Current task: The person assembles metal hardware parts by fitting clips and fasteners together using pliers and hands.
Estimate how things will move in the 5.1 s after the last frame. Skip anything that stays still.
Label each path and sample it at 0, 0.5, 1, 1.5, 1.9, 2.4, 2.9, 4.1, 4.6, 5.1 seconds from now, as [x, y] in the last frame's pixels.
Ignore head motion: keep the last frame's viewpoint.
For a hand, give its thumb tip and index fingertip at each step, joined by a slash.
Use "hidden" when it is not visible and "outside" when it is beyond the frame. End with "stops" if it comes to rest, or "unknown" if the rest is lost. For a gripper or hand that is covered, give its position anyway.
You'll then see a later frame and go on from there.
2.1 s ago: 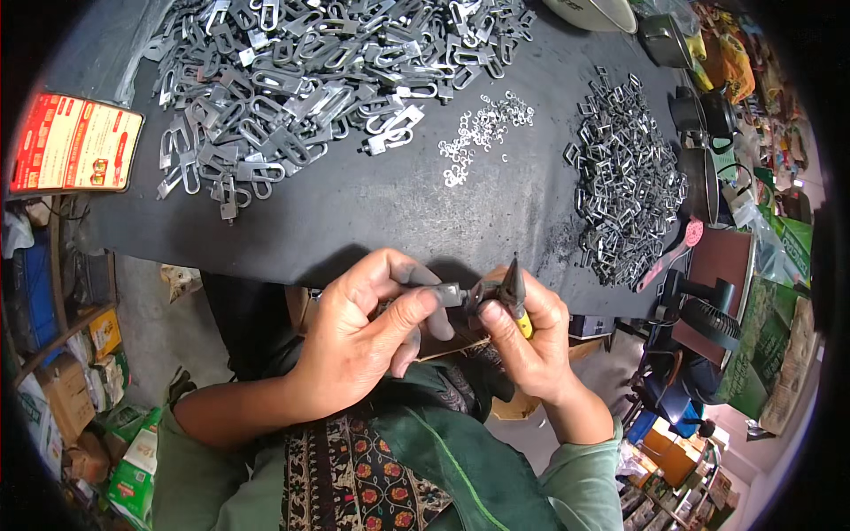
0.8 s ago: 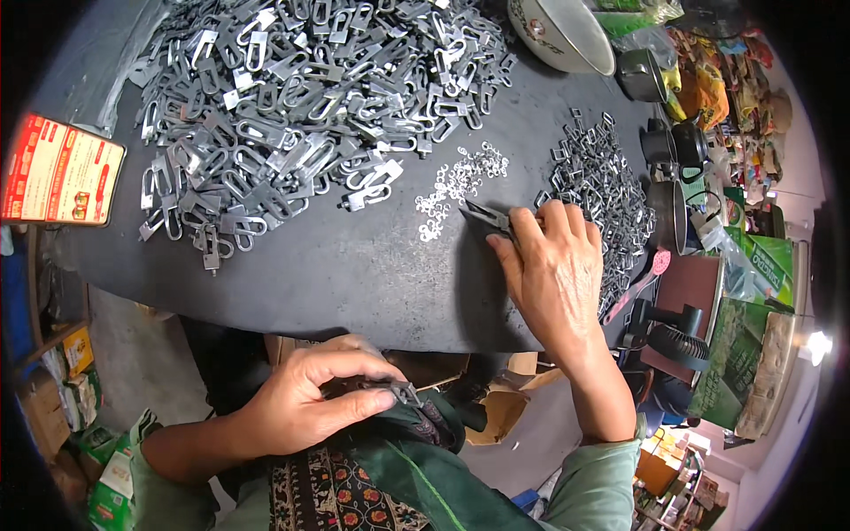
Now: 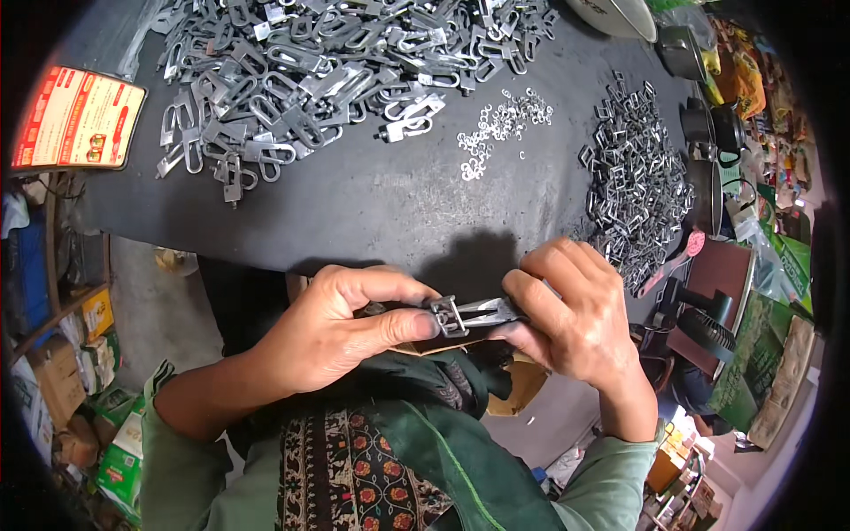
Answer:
yellow-handled needle-nose pliers: [511, 309] [511, 327] [599, 267] [553, 270] [536, 280] [540, 284] [513, 303] [511, 302] [513, 354] [507, 368]
slotted metal hasp plate: hidden hidden [355, 318] [408, 332] [443, 340] [245, 218] [174, 161] hidden [460, 357] [457, 375]
rectangular metal ring: [449, 317] [450, 336] hidden hidden hidden hidden hidden hidden hidden hidden
small C-shaped clip: [452, 316] [454, 333] hidden hidden hidden hidden hidden hidden hidden hidden
left hand: [432, 322]/[442, 311] [433, 337]/[443, 330] [360, 325]/[369, 279] [404, 341]/[417, 337] [438, 348]/[444, 336] [267, 260]/[259, 228] [168, 183]/[160, 163] [162, 222]/[156, 196] [452, 367]/[457, 345] [457, 376]/[458, 367]
right hand: [496, 329]/[515, 288] [508, 335]/[526, 301] [597, 282]/[609, 274] [558, 286]/[568, 268] [544, 299]/[551, 263] [544, 302]/[546, 276] [519, 314]/[520, 295] [511, 313]/[519, 296] [492, 353]/[505, 340] [484, 373]/[499, 357]

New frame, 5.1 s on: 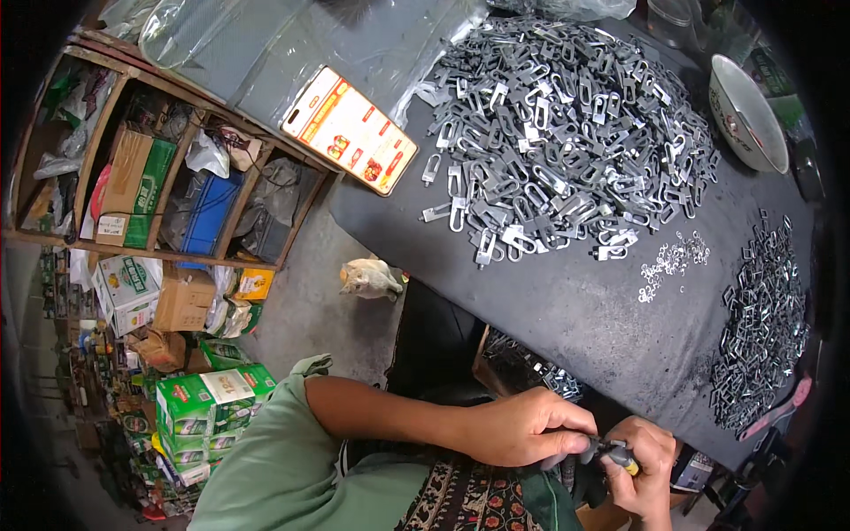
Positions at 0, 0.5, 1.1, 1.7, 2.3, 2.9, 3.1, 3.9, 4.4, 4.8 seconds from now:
yellow-handled needle-nose pliers: [619, 455] [607, 464] [675, 386] [705, 360] [696, 352] [673, 313] [681, 324] [663, 376] [649, 375] [638, 386]
slotted metal hasp plate: [583, 446] [579, 450] [577, 432] [568, 425] [360, 186] [440, 282] [466, 287] [440, 277] [564, 371] [563, 379]
rectangular metal ring: [598, 445] [599, 439] [600, 433] [578, 432] [370, 186] [457, 289] [486, 290] [544, 341] [580, 373] [583, 384]
small C-shaped clip: hidden hidden hidden hidden hidden hidden hidden [618, 367] [599, 363] [585, 382]
left hand: [584, 445]/[585, 442] [578, 455]/[580, 451] [575, 439]/[598, 426] [557, 422]/[576, 414] [349, 193]/[355, 169] [436, 298]/[442, 276] [469, 298]/[475, 279] [440, 282]/[449, 260] [564, 372]/[574, 366] [570, 381]/[578, 380]
right hand: [600, 454]/[617, 446] [592, 459]/[609, 453] [662, 399]/[685, 384] [698, 375]/[718, 355] [687, 367]/[706, 353] [671, 335]/[686, 315] [683, 340]/[699, 322] [649, 397]/[676, 361] [642, 394]/[671, 359] [631, 405]/[658, 370]

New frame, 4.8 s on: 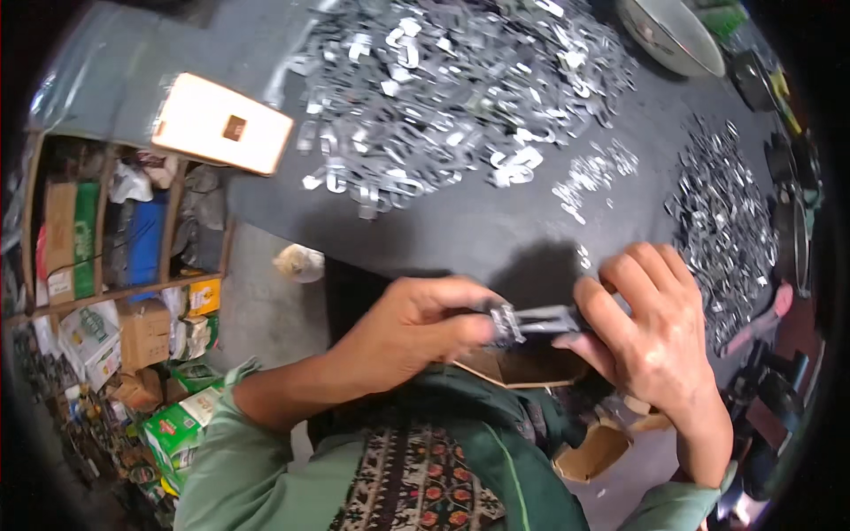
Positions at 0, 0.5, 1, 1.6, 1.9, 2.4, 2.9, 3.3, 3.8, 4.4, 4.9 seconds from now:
yellow-handled needle-nose pliers: [574, 319] [576, 357] [593, 347] [701, 296] [702, 291] [704, 290] [707, 285] [711, 286] [722, 293] [721, 275] [748, 290]
slotted metal hasp plate: [483, 323] [503, 343] hidden hidden hidden hidden hidden hidden hidden hidden hidden
rectangular metal ring: [506, 325] [522, 355] hidden hidden hidden hidden hidden hidden hidden hidden hidden
small C-shaped clip: [509, 323] [525, 354] hidden hidden hidden hidden hidden hidden hidden hidden hidden
left hand: [490, 324]/[503, 322] [468, 342]/[472, 295] [253, 182]/[201, 139] [423, 222]/[396, 135] [333, 183]/[275, 121] [312, 167]/[281, 119] [323, 208]/[298, 157] [384, 207]/[359, 141] [264, 187]/[218, 140] [423, 175]/[422, 129] [408, 131]/[399, 108]
right hand: [571, 341]/[594, 298] [558, 380]/[591, 347] [589, 358]/[601, 337] [709, 302]/[729, 272] [710, 299]/[727, 273] [709, 294]/[726, 271] [709, 289]/[726, 270] [712, 289]/[727, 274] [717, 294]/[731, 279] [721, 280]/[734, 264] [744, 283]/[749, 279]

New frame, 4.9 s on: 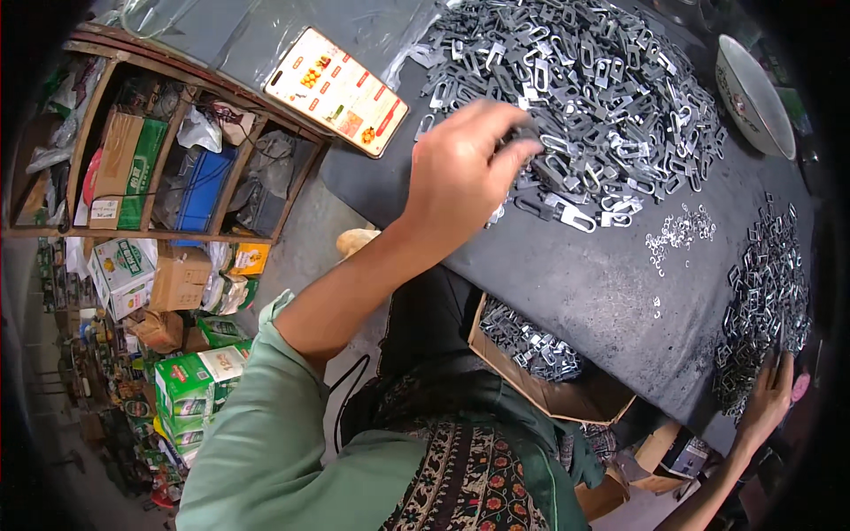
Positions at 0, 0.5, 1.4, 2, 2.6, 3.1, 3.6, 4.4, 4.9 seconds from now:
yellow-handled needle-nose pliers: [774, 364] [667, 381] [649, 376] [652, 375] [657, 392] [633, 406] [677, 368] [672, 336] [659, 395]
slotted metal hasp plate: [526, 135] [487, 130] [509, 178] [567, 253] [613, 330] [595, 394] [584, 383] [567, 403] [581, 386]
rectangular metal ring: hidden hidden hidden hidden hidden [612, 399] [606, 385] [584, 411] [596, 393]
small C-shaped clip: hidden hidden hidden hidden [645, 311] [645, 311] [645, 311] [645, 311] [607, 386]
left hand: [526, 150]/[521, 125] [487, 142]/[506, 137] [511, 192]/[522, 189] [595, 280]/[604, 252] [605, 347]/[622, 321] [597, 394]/[602, 397] [578, 389]/[603, 375] [570, 413]/[579, 407] [584, 390]/[594, 391]
right hand: [772, 357]/[777, 354] [674, 402]/[682, 374] [657, 395]/[665, 373] [659, 390]/[667, 386] [648, 400]/[659, 391] [617, 400]/[629, 396] [653, 375]/[679, 366] [667, 354]/[683, 334] [653, 406]/[681, 371]

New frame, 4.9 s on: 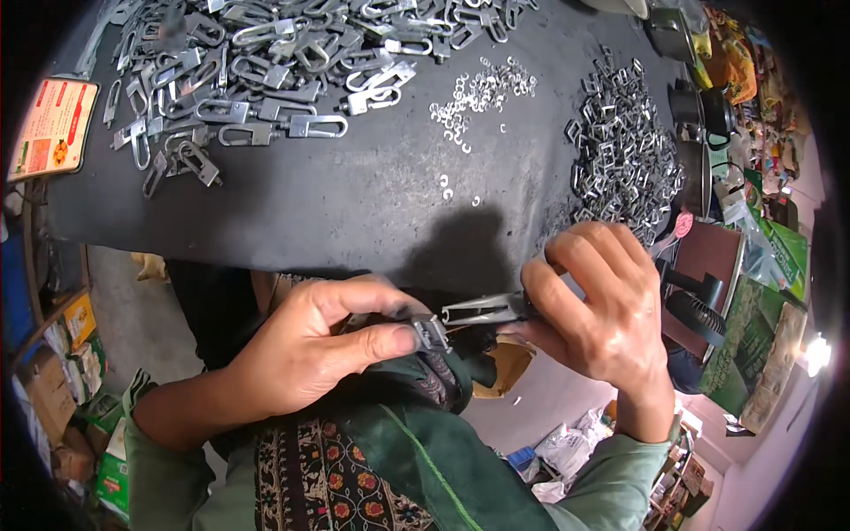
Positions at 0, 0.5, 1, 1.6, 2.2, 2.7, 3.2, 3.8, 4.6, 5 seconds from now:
yellow-handled needle-nose pliers: [521, 307] [516, 323] [489, 339] [590, 201] [509, 265] [501, 339] [500, 366] [515, 235] [514, 205] [498, 289]
slotted metal hasp plate: hidden hidden hidden [360, 319] [413, 328] [447, 349] [443, 361] [389, 337] [392, 343] [382, 318]
rectangular metal ring: hidden hidden hidden hidden hidden [471, 340] [448, 333] [420, 325] [422, 344] [412, 318]
small C-shaped clip: [445, 315] [446, 331] [428, 341] hidden hidden hidden hidden hidden hidden hidden
small C-shaped clip: [448, 194] [448, 194] [448, 194] [448, 194] [448, 194] [448, 194] [448, 194] [448, 194] [456, 190] [422, 299]
left hand: [414, 340]/[430, 328] [427, 341]/[439, 331] [413, 348]/[416, 343] [353, 317]/[364, 311] [413, 335]/[422, 325] [445, 350]/[457, 344] [445, 362]/[451, 351] [390, 342]/[417, 324] [400, 359]/[419, 327] [392, 332]/[401, 301]
right hand: [518, 319]/[542, 271] [516, 331]/[532, 293] [487, 355]/[513, 329] [595, 200]/[605, 204] [525, 278]/[534, 260] [469, 341]/[481, 331] [474, 368]/[485, 343] [489, 251]/[527, 234] [512, 226]/[533, 195] [491, 314]/[517, 258]

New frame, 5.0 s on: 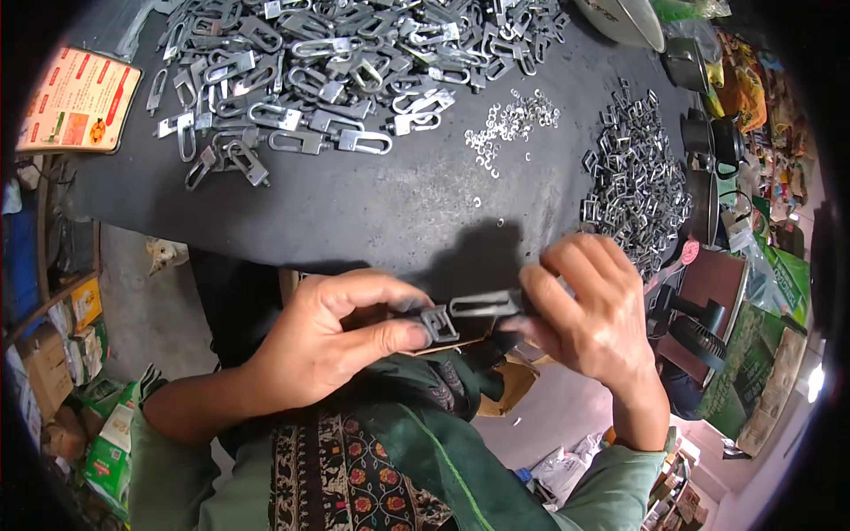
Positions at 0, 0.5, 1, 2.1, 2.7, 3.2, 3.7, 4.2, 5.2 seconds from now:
yellow-handled needle-nose pliers: [518, 303] [508, 316] [509, 349] [543, 272] [516, 284] [522, 318] [492, 365] [542, 218] [527, 299]
slotted metal hasp plate: [412, 323] [423, 321] [429, 351] hidden hidden hidden hidden hidden hidden
slotted metal hasp plate: hidden hidden hidden [374, 269] [433, 313] [458, 324] [445, 359] [415, 308] [429, 310]
rectangular metal ring: [440, 324] [450, 326] [456, 350] hidden hidden hidden hidden hidden hidden
rectangular metal ring: hidden hidden hidden hidden hidden [492, 313] [471, 307] [448, 301] [457, 312]
small C-shaped clip: [452, 307] [451, 325] [458, 352] hidden hidden hidden hidden hidden hidden
small C-shaped clip: [477, 202] [477, 202] [477, 202] [477, 202] [477, 202] [477, 202] [477, 202] [477, 202] [458, 309]
left hand: [420, 335]/[429, 308] [432, 334]/[444, 319] [426, 324]/[426, 263] [375, 298]/[392, 255] [443, 310]/[448, 302] [461, 328]/[456, 322] [443, 370]/[451, 356] [417, 318]/[439, 286] [442, 324]/[454, 306]
right hand: [510, 326]/[536, 275] [501, 334]/[518, 291] [490, 361]/[516, 328] [551, 281]/[566, 272] [523, 297]/[537, 288] [483, 321]/[490, 316] [475, 374]/[486, 357] [536, 241]/[558, 212] [525, 319]/[546, 277]

